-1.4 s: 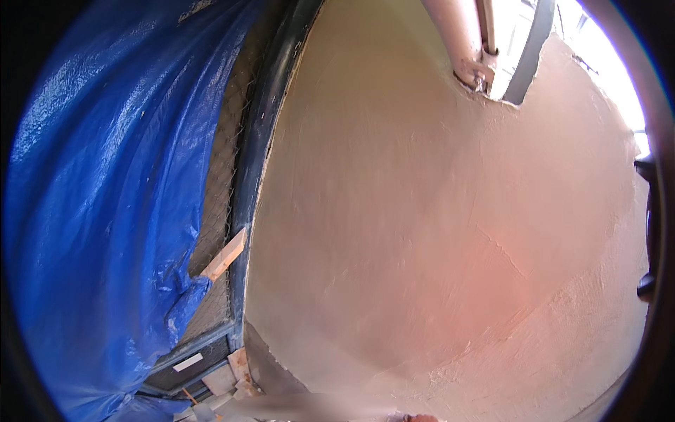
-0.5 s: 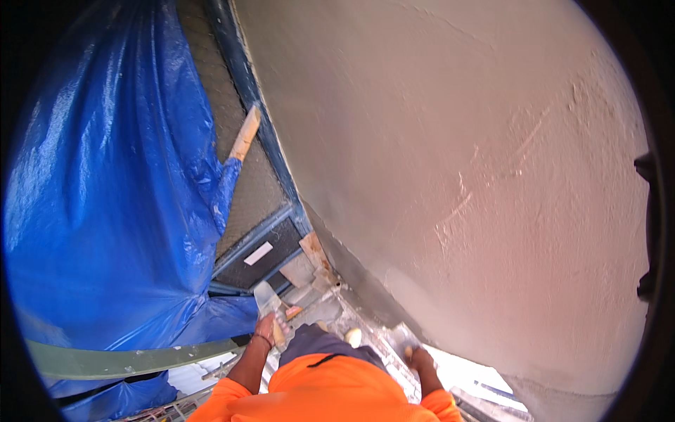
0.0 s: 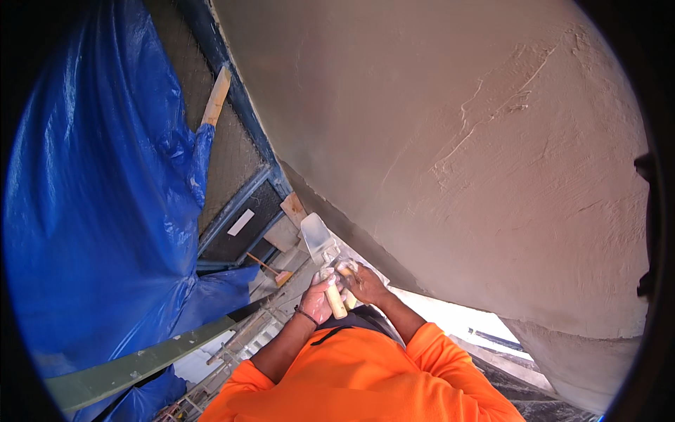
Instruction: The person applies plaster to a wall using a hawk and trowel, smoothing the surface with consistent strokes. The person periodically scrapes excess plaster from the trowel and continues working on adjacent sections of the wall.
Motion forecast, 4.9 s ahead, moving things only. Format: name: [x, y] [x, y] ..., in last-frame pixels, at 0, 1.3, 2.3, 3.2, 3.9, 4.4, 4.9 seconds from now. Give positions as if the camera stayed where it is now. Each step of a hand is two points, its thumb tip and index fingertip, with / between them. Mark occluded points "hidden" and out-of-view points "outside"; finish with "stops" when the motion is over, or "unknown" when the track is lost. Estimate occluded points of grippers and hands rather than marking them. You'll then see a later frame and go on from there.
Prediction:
rectangular steel finishing trowel: [344, 270] [320, 260] hidden hidden hidden hidden hidden
small bucket trowel with wooden handle: [320, 242] [356, 236] [429, 378] [496, 344] [486, 327] [491, 334] hidden
right hand: [345, 278]/[342, 265] [354, 318]/[356, 300] [441, 397]/[451, 387] [493, 378]/[482, 378] [474, 368]/[481, 358] [494, 369]/[477, 370] [451, 353]/[445, 356]

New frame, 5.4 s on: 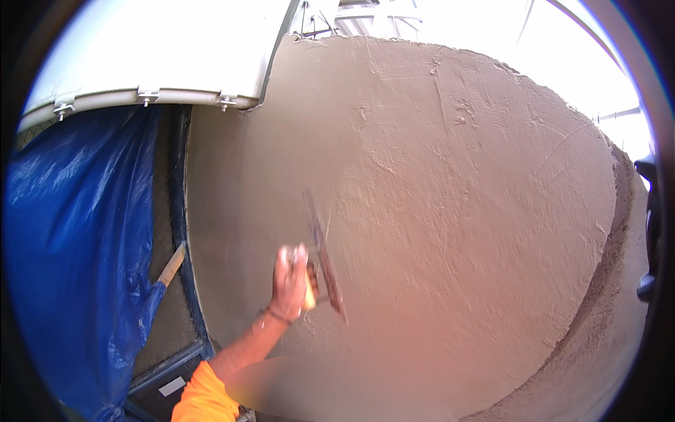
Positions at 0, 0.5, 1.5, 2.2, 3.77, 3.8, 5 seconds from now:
rectangular steel finishing trowel: [325, 264] [360, 73] [331, 330] [317, 386] [352, 65] [357, 67] [309, 365]
small bucket trowel with wooden handle: hidden hidden [357, 410] [354, 337] hidden hidden [288, 343]
left hand: [302, 249]/[301, 258] [353, 62]/[334, 60] [320, 318]/[343, 320] [317, 360]/[336, 365] [342, 47]/[325, 41] [349, 48]/[332, 41] [303, 388]/[309, 378]
right hand: outside outside outside/[373, 419] [384, 368]/[390, 353] outside outside [311, 402]/[314, 386]

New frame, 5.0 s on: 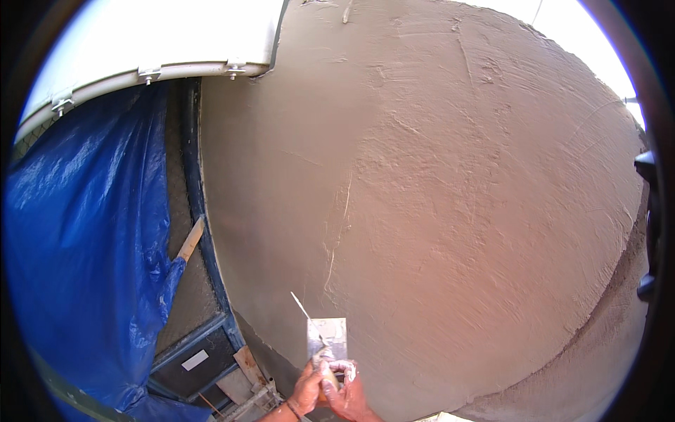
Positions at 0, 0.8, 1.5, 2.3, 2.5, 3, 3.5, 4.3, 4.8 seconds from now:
rectangular steel finishing trowel: [329, 340] [330, 152] [378, 27] [366, 55] [353, 103] [381, 24] [396, 23] [326, 85] [319, 210]
small bucket trowel with wooden handle: [308, 316] [237, 273] hidden hidden hidden hidden hidden hidden hidden
left hand: [322, 365]/[328, 353] [240, 323]/[241, 321] [211, 396]/[203, 396] [216, 395]/[208, 395] [217, 395]/[209, 395] [220, 397]/[211, 396] [222, 397]/[213, 396] [221, 409]/[208, 410] [221, 399]/[211, 401]
right hand: [329, 380]/[333, 363] [348, 186]/[356, 176] [375, 13]/[390, 12] [371, 55]/[386, 46] [362, 105]/[369, 88] [393, 21]/[402, 18] [392, 9]/[407, 3] [331, 78]/[343, 70] [325, 210]/[334, 199]

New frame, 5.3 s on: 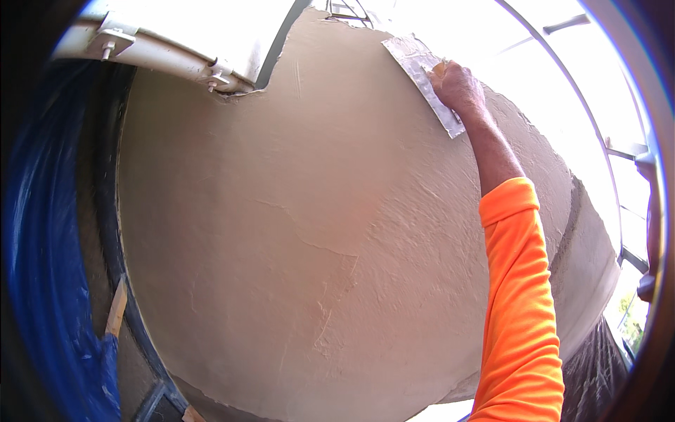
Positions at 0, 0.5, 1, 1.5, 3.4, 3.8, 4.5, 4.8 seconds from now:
rectangular steel finishing trowel: [424, 84] [315, 209] [311, 293] [385, 62] [353, 215] [423, 85] [312, 271] [312, 338]
right hand: [433, 73]/[444, 72] [324, 214]/[329, 206] [326, 303]/[331, 291] [388, 49]/[401, 48] [374, 235]/[383, 223] [425, 71]/[444, 73] [320, 287]/[325, 276] [311, 352]/[316, 350]

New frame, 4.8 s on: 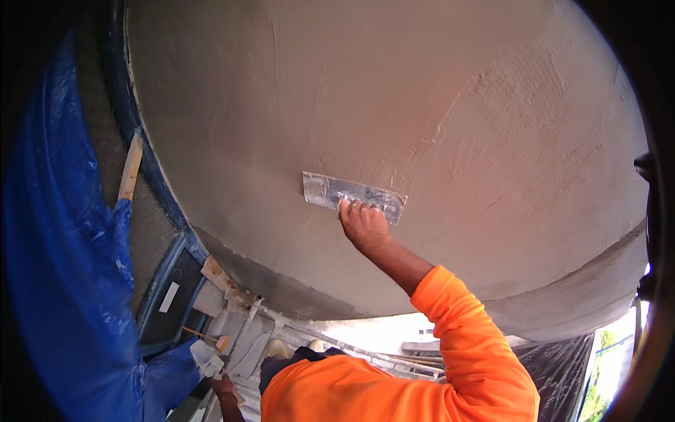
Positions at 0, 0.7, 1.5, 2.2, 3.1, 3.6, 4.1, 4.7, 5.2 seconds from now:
rectangular steel finishing trowel: [352, 197] [340, 268] [309, 299] [287, 277] [288, 273] [295, 266] [308, 238] [339, 177] [476, 73]
small bucket trowel with wooden handle: [207, 359] [208, 383] [240, 405] [265, 389] [262, 398] [260, 374] [241, 402] [226, 395] [220, 384]
left hand: [226, 374]/[215, 370] [226, 395]/[220, 397] [268, 417]/[267, 421] [290, 394]/[291, 399] [289, 399]/[292, 404] [280, 380]/[281, 386] [261, 407]/[264, 413] [248, 400]/[248, 403] [245, 391]/[240, 393]
right hand: [346, 214]/[353, 213] [335, 297]/[345, 290] [307, 317]/[315, 311] [285, 290]/[290, 286] [283, 285]/[287, 281] [289, 280]/[292, 277] [300, 260]/[304, 256] [335, 209]/[342, 206] [472, 101]/[464, 92]

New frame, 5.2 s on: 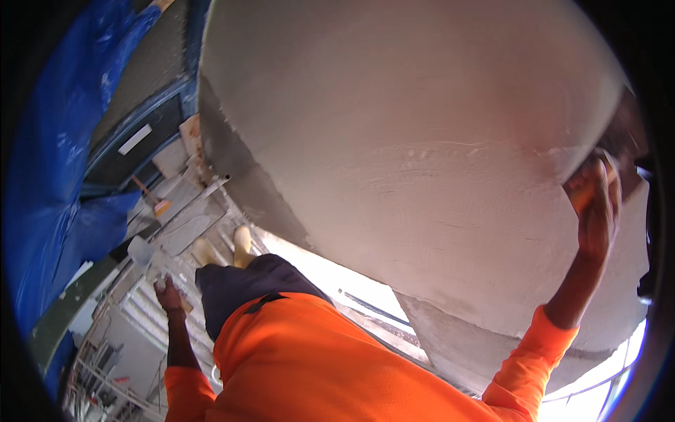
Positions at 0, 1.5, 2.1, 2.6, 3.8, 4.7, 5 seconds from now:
rectangular steel finishing trowel: [610, 153] [269, 145] [330, 112] [502, 59] [395, 171] outside [339, 49]
small bucket trowel with wooden handle: [145, 257] [187, 275] [155, 290] [140, 269] [159, 215] [156, 279] [137, 272]
left hand: [167, 275]/[160, 275] [206, 293]/[206, 299] [171, 300]/[168, 303] [163, 280]/[157, 278] [176, 240]/[166, 234] [176, 290]/[165, 296] [160, 287]/[151, 288]
right hand: [595, 164]/[589, 150] [255, 158]/[261, 157] [308, 132]/[316, 130] [473, 83]/[473, 94] [368, 185]/[377, 178] outside/[492, 4] [307, 67]/[325, 66]

